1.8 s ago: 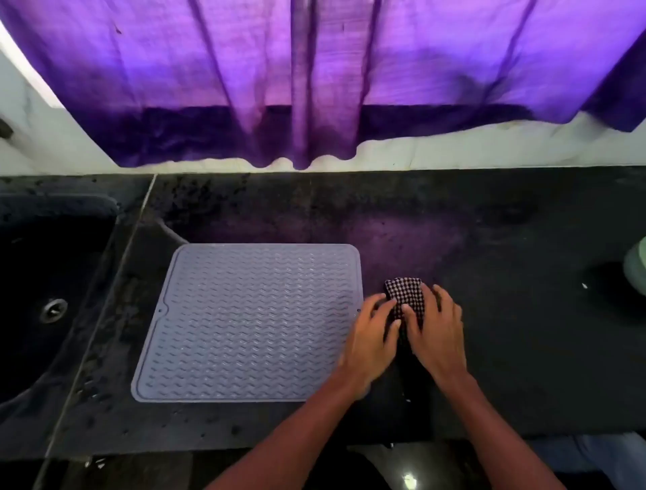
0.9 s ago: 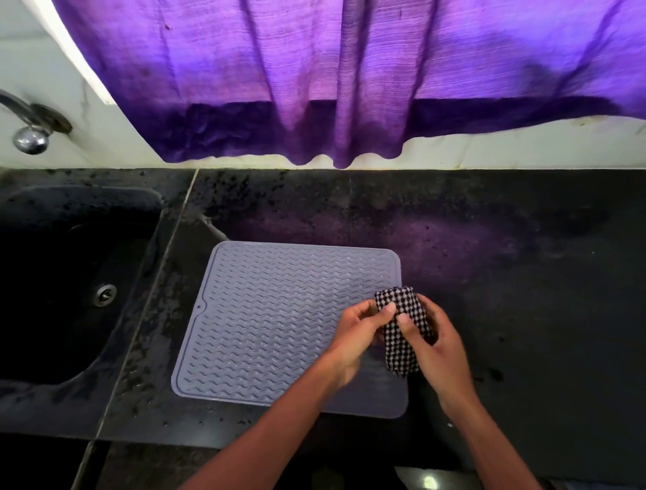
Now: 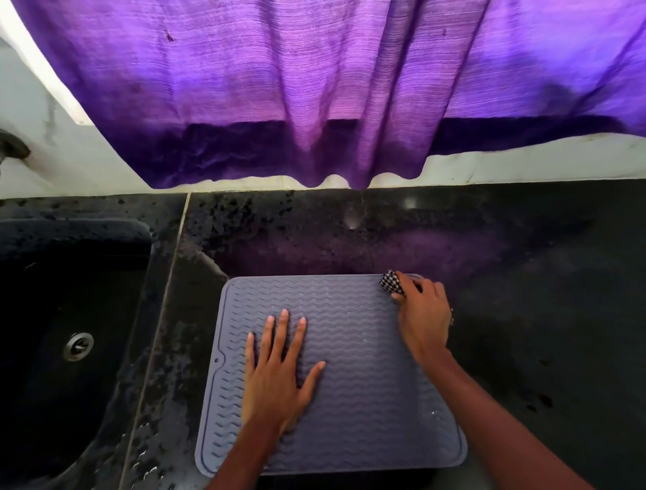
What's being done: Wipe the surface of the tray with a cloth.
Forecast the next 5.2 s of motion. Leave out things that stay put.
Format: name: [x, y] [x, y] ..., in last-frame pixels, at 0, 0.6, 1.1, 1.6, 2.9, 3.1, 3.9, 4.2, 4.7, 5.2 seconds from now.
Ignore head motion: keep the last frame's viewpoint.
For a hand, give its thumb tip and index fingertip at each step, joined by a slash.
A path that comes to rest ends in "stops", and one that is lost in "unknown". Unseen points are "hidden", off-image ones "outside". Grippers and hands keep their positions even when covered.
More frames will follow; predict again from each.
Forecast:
black-and-white checkered cloth: [395, 283] [315, 292] [385, 287] [338, 288] [331, 284] [307, 284] [221, 291] [243, 264] [217, 293] [270, 239]
left hand: [319, 362]/[299, 321] [319, 363]/[299, 322] [300, 358]/[274, 321] [300, 358]/[275, 321] [275, 365]/[259, 328] [275, 363]/[261, 327] [275, 362]/[261, 330] [272, 361]/[256, 330] [271, 362]/[257, 334] [262, 357]/[252, 328]
right hand: [403, 304]/[401, 276] [323, 303]/[311, 278] [395, 297]/[385, 273] [340, 296]/[331, 273] [335, 292]/[323, 274] [312, 294]/[298, 275] [223, 301]/[211, 281] [238, 275]/[241, 264] [221, 299]/[224, 293] [262, 248]/[268, 234]

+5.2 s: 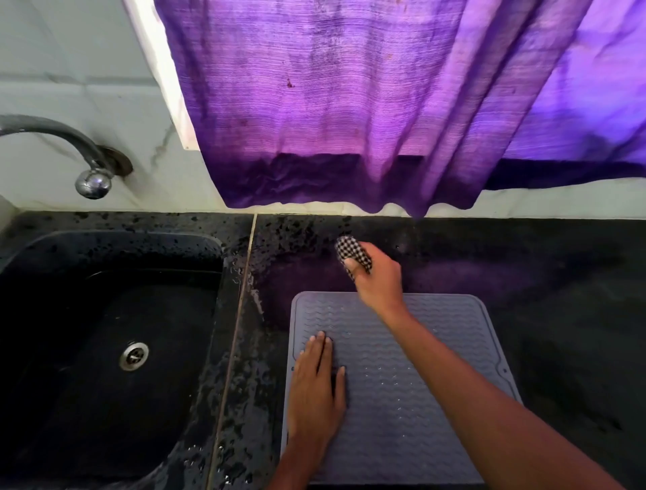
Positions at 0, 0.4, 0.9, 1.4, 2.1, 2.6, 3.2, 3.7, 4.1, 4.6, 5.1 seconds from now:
black-and-white checkered cloth: [353, 254] [308, 297] [309, 302] [378, 287] [381, 306] [392, 291] [406, 306] [482, 308] [495, 295] [486, 309] [507, 358]
left hand: [340, 365]/[326, 339] [313, 329]/[300, 313] [312, 327]/[298, 312] [310, 320]/[302, 309] [315, 310]/[308, 293] [318, 311]/[311, 295] [321, 310]/[316, 295] [322, 310]/[317, 293] [409, 314]/[403, 292] [462, 322]/[460, 300] [463, 322]/[460, 298]
right hand: [346, 261]/[350, 249] [312, 308]/[307, 292] [322, 314]/[310, 293] [384, 297]/[376, 281] [399, 325]/[383, 304] [403, 302]/[390, 281] [429, 322]/[408, 301] [503, 321]/[484, 299] [502, 306]/[494, 288] [492, 317]/[489, 310] [512, 361]/[507, 356]

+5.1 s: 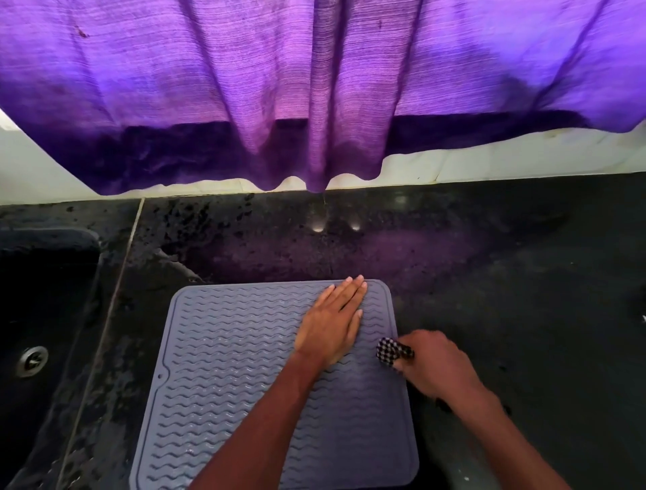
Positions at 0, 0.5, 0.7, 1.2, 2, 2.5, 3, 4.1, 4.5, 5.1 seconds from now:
black-and-white checkered cloth: [392, 352] [383, 327] [387, 365] [411, 404] [196, 300] [207, 311] [336, 304] [343, 304] [263, 301] [372, 299]
left hand: [358, 310]/[361, 283] [357, 308]/[361, 282] [357, 309]/[361, 281] [343, 308]/[350, 294] [192, 351]/[187, 329] [203, 348]/[189, 324] stops
right hand: [393, 355]/[394, 348] [387, 335]/[391, 326] [390, 372]/[387, 355] [407, 368]/[391, 367] [203, 313]/[197, 289] [214, 321]/[209, 304] [352, 323]/[343, 298] [362, 332]/[345, 298] [278, 312]/[264, 293] [385, 318]/[378, 290]

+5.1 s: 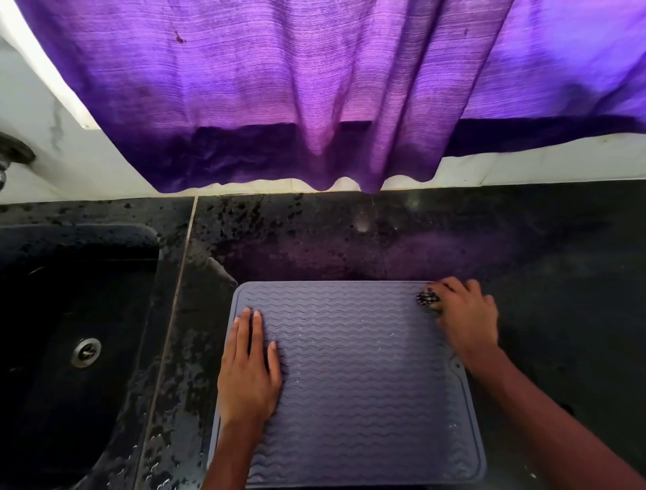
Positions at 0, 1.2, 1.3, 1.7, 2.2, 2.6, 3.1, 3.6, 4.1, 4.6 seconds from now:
black-and-white checkered cloth: [428, 299] [419, 300] [427, 299] [322, 307] [426, 304] [383, 299] [254, 312] [291, 319] [271, 317] [332, 313]
left hand: [270, 343]/[252, 316] [271, 344]/[253, 316] [271, 344]/[253, 315] [271, 344]/[253, 316] [271, 344]/[252, 316] [271, 343]/[253, 318] [242, 316]/[245, 298] [244, 316]/[245, 299] [251, 310]/[252, 290] [252, 307]/[251, 289]
right hand: [442, 318]/[433, 290] [434, 326]/[422, 297] [442, 324]/[432, 296] [338, 320]/[317, 300] [440, 323]/[426, 301] [375, 308]/[379, 298] [259, 322]/[248, 303] [309, 342]/[289, 315] [294, 331]/[271, 309] [355, 342]/[332, 307]

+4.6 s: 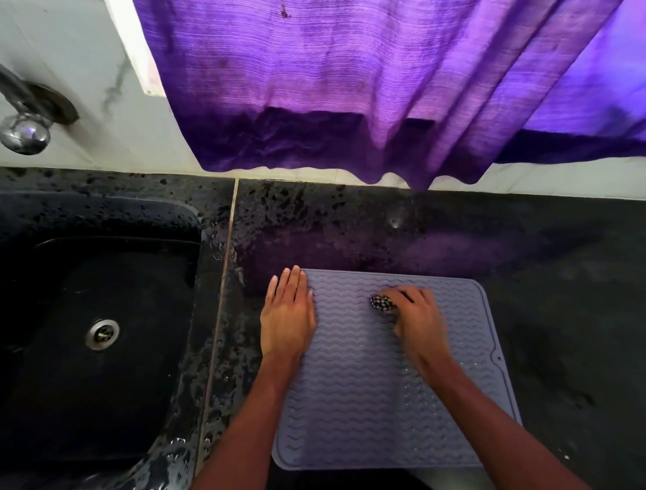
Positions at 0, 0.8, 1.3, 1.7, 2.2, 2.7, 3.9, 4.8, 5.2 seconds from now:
black-and-white checkered cloth: [383, 303] [413, 315] [438, 297] [434, 306] [509, 311] [478, 307] [512, 355] [492, 356] [474, 320]
left hand: [305, 294]/[299, 276] [299, 311]/[312, 281] [329, 294]/[314, 278] [337, 298]/[311, 276] [334, 295]/[309, 277] [446, 302]/[451, 287] [451, 307]/[459, 281] stops
right hand: [406, 332]/[383, 297] [433, 340]/[410, 308] [449, 315]/[433, 291] [450, 329]/[432, 302] [528, 326]/[506, 304] [483, 317]/[481, 303] [509, 363]/[503, 354] [492, 364]/[484, 356] [483, 332]/[470, 309]

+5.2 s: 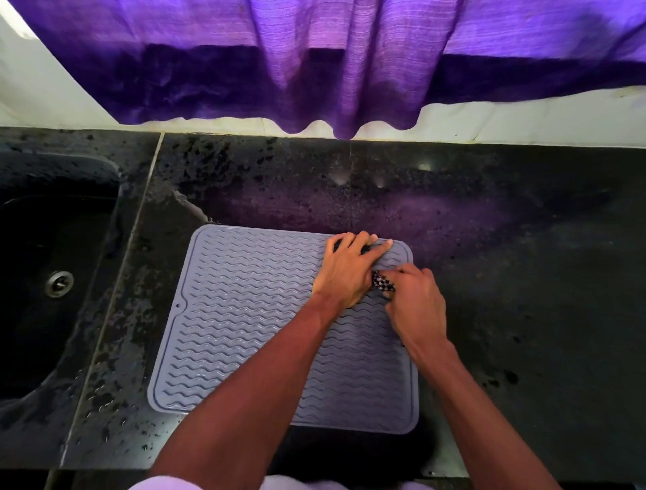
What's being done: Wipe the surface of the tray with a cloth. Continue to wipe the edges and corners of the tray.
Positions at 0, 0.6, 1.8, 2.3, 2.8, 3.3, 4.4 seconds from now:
black-and-white checkered cloth: [384, 284] [384, 350] [196, 258] [268, 264] [228, 255] [291, 269] [356, 269]
left hand: [368, 264]/[384, 242] [365, 266]/[385, 241] [201, 293]/[199, 267] [204, 289]/[199, 267] [208, 289]/[200, 264] stops
right hand: [391, 297]/[382, 272] [383, 363]/[367, 336] [212, 270]/[198, 251] [286, 283]/[269, 259] [241, 268]/[222, 245] [303, 296]/[289, 264] [362, 272]/[357, 263]

